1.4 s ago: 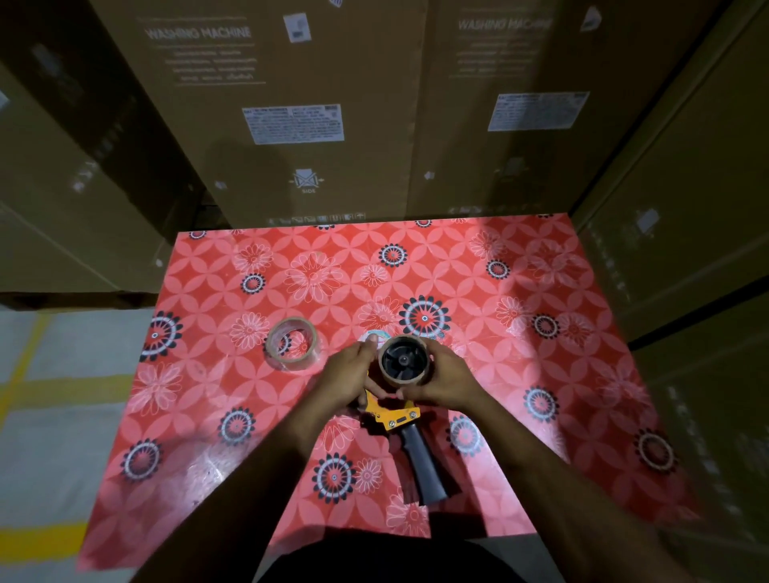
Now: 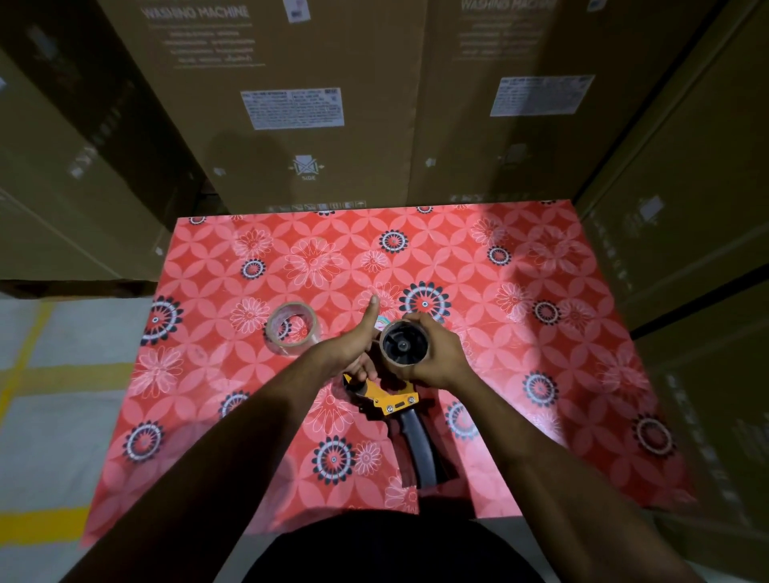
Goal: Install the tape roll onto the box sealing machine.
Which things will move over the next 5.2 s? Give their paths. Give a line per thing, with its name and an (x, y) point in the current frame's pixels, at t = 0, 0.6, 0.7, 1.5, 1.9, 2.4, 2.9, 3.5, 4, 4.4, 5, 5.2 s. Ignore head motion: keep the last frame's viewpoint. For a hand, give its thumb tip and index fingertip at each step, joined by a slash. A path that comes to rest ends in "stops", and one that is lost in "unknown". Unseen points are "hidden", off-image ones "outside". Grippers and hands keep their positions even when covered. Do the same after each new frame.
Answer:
left hand: (382, 299)/(387, 346) (384, 292)/(390, 337) (382, 295)/(385, 345) (381, 297)/(384, 354) (385, 297)/(385, 357) (387, 297)/(364, 339) (389, 298)/(369, 338) (385, 297)/(382, 340) (383, 297)/(389, 345) (380, 295)/(374, 343) (384, 298)/(395, 347) (381, 296)/(386, 341)

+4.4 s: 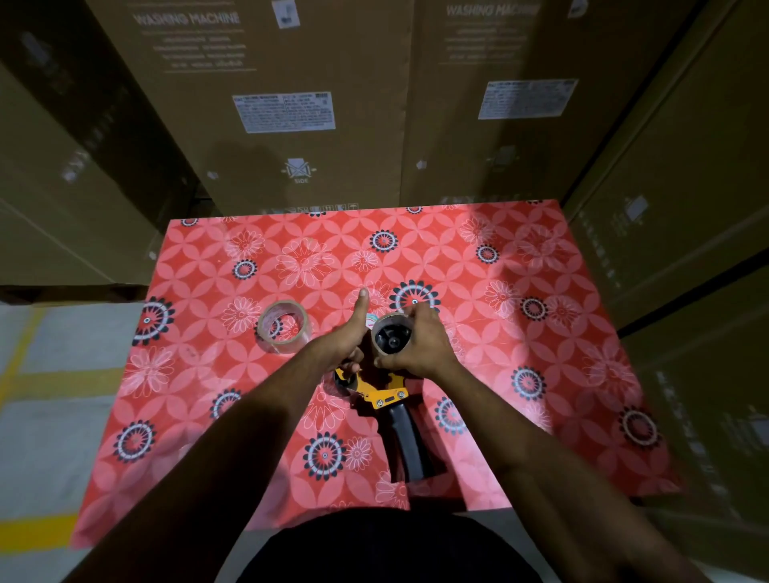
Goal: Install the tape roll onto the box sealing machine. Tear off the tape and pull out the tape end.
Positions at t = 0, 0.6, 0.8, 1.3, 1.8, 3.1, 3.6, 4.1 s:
yellow and black tape dispenser: (386, 394) (385, 395) (385, 394) (387, 393) (386, 391) (393, 382) (391, 383) (380, 372)
thin brownish tape roll: (393, 337) (393, 337) (393, 335) (395, 335) (393, 333) (448, 317) (443, 328) (444, 328)
left hand: (369, 291)/(365, 340) (373, 294)/(385, 342) (370, 292)/(376, 338) (371, 296)/(381, 348) (375, 299)/(370, 329) (378, 358)/(367, 335) (358, 388)/(351, 353) (343, 395)/(339, 342)
right hand: (375, 360)/(406, 316) (380, 358)/(395, 309) (376, 360)/(405, 312) (381, 358)/(400, 314) (380, 355)/(395, 310) (428, 333)/(457, 298) (425, 341)/(439, 306) (368, 374)/(380, 337)

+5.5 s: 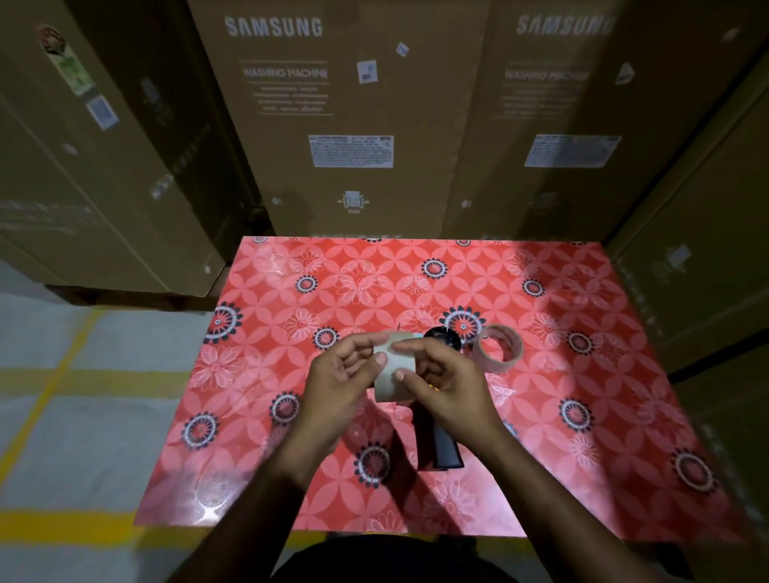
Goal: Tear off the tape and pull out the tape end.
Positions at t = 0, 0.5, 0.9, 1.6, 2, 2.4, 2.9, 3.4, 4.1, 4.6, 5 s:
clear tape roll: (394, 370) (411, 375) (416, 381) (417, 380) (424, 377) (416, 376) (409, 379) (413, 379) (420, 376) (426, 381) (426, 390)
left hand: (383, 361)/(385, 339) (408, 380)/(404, 340) (413, 383)/(409, 345) (411, 365)/(412, 353) (415, 367)/(418, 340) (412, 377)/(412, 342) (409, 378)/(406, 345) (408, 383)/(407, 355) (420, 393)/(406, 343) (424, 401)/(409, 343) (425, 411)/(416, 355)
right hand: (398, 370)/(394, 344) (424, 366)/(418, 350) (427, 366)/(418, 350) (423, 373)/(419, 347) (430, 363)/(423, 337) (421, 377)/(416, 340) (413, 378)/(410, 341) (419, 382)/(413, 346) (425, 371)/(418, 348) (428, 351)/(424, 354) (433, 346)/(426, 360)

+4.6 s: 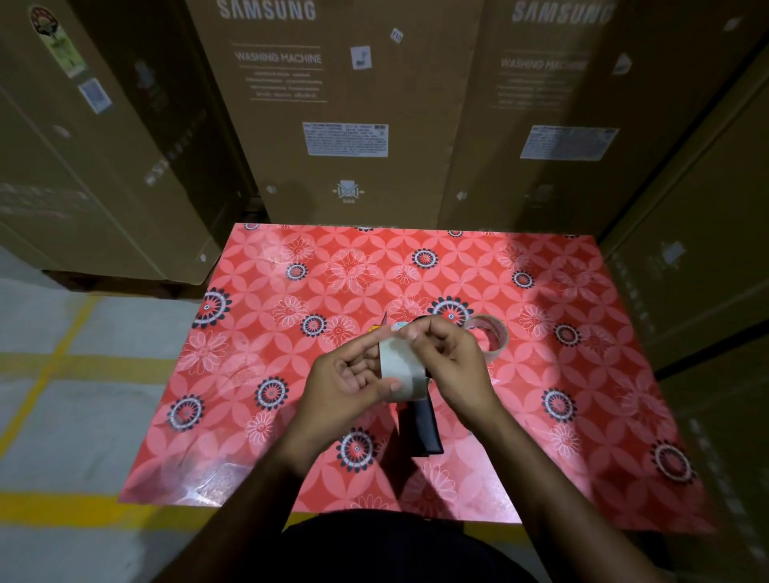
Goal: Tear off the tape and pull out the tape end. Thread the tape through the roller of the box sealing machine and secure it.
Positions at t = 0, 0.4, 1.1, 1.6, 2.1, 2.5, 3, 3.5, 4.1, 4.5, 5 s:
yellow and black tape dispenser: (413, 377) (413, 377) (413, 377) (413, 377) (413, 377) (413, 377) (413, 362) (413, 368) stops
clear tape roll: (402, 365) (403, 375) (393, 372) (390, 379) (386, 364) (397, 355) (428, 343) (425, 323) (431, 323) (428, 323) (425, 328)
left hand: (399, 384)/(387, 327) (401, 394)/(393, 339) (380, 357)/(381, 360) (361, 352)/(368, 357) (334, 327)/(355, 332) (333, 329)/(345, 334) (392, 365)/(373, 317) (427, 354)/(416, 303) (426, 348)/(419, 302) (423, 347)/(414, 304) (415, 352)/(412, 315)
right hand: (403, 335)/(401, 338) (410, 330)/(403, 344) (390, 385)/(396, 324) (377, 377)/(383, 378) (387, 373)/(394, 379) (396, 375)/(398, 367) (424, 376)/(442, 321) (422, 347)/(433, 304) (430, 352)/(440, 306) (431, 349)/(438, 306) (428, 351)/(435, 316)

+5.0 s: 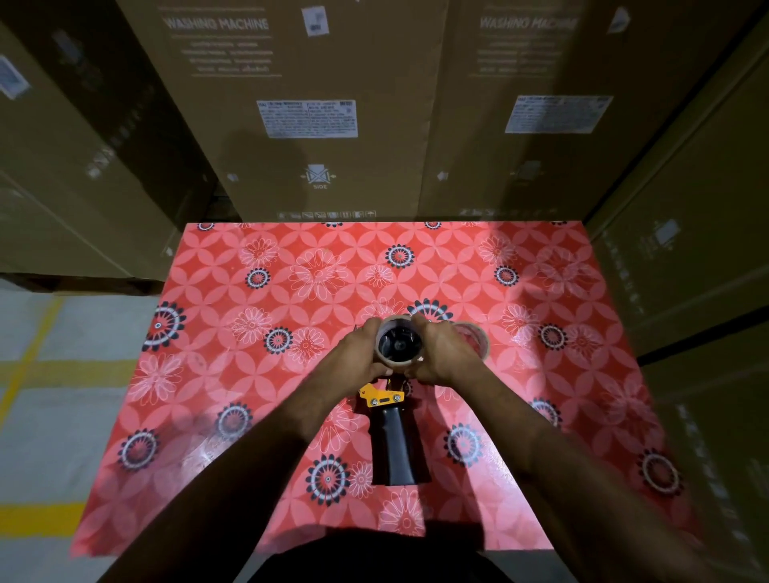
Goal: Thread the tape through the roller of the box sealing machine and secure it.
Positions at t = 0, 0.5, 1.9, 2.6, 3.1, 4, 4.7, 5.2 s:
left hand: (389, 372)/(384, 328) (402, 360)/(384, 313) (340, 414)/(350, 387) (339, 429)/(342, 423) (377, 366)/(372, 344) (376, 372)/(368, 374) (376, 375)/(362, 383) (367, 371)/(363, 350)
right hand: (403, 370)/(410, 328) (399, 353)/(413, 309) (371, 419)/(380, 384) (397, 424)/(386, 371) (389, 412)/(387, 369) (398, 419)/(386, 370) (400, 421)/(389, 372) (400, 423)/(393, 375)

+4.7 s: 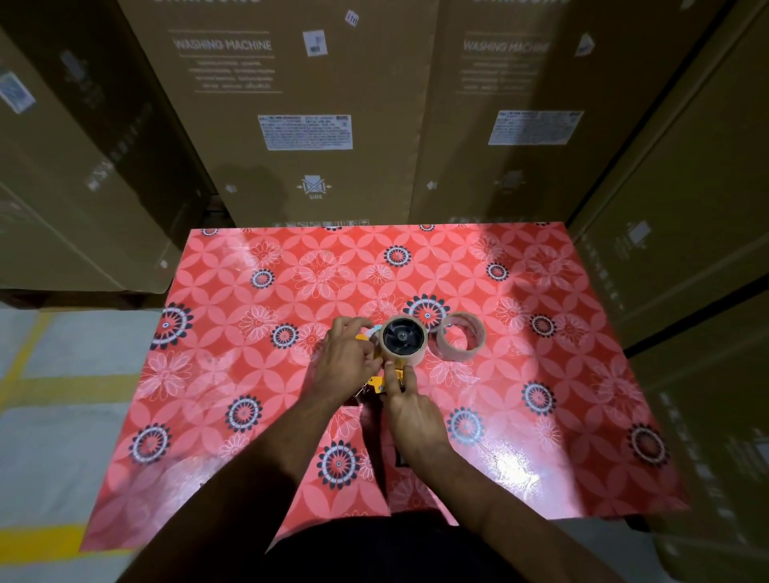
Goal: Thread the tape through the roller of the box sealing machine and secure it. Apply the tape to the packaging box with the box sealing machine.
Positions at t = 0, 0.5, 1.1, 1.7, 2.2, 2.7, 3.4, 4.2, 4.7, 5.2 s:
yellow and black tape dispenser: (387, 380) (387, 379) (391, 375) (392, 372) (389, 377) (385, 373) (387, 372) (390, 372) (387, 373) (387, 361)
clear tape roll: (402, 339) (402, 339) (405, 333) (402, 332) (402, 332) (399, 332) (395, 331) (398, 331) (387, 323) (377, 293)
left hand: (381, 363)/(368, 369) (372, 358)/(369, 337) (352, 380)/(334, 328) (314, 397)/(302, 346) (311, 400)/(292, 359) (311, 396)/(285, 343) (291, 412)/(278, 369) (326, 422)/(304, 379) (292, 401)/(272, 375) (305, 374)/(351, 399)
right hand: (406, 403)/(394, 358) (405, 405)/(397, 360) (417, 399)/(406, 356) (411, 398)/(404, 357) (379, 404)/(382, 365) (372, 380)/(378, 363) (367, 375)/(374, 357) (413, 352)/(368, 411) (388, 362)/(399, 401) (388, 348)/(406, 388)

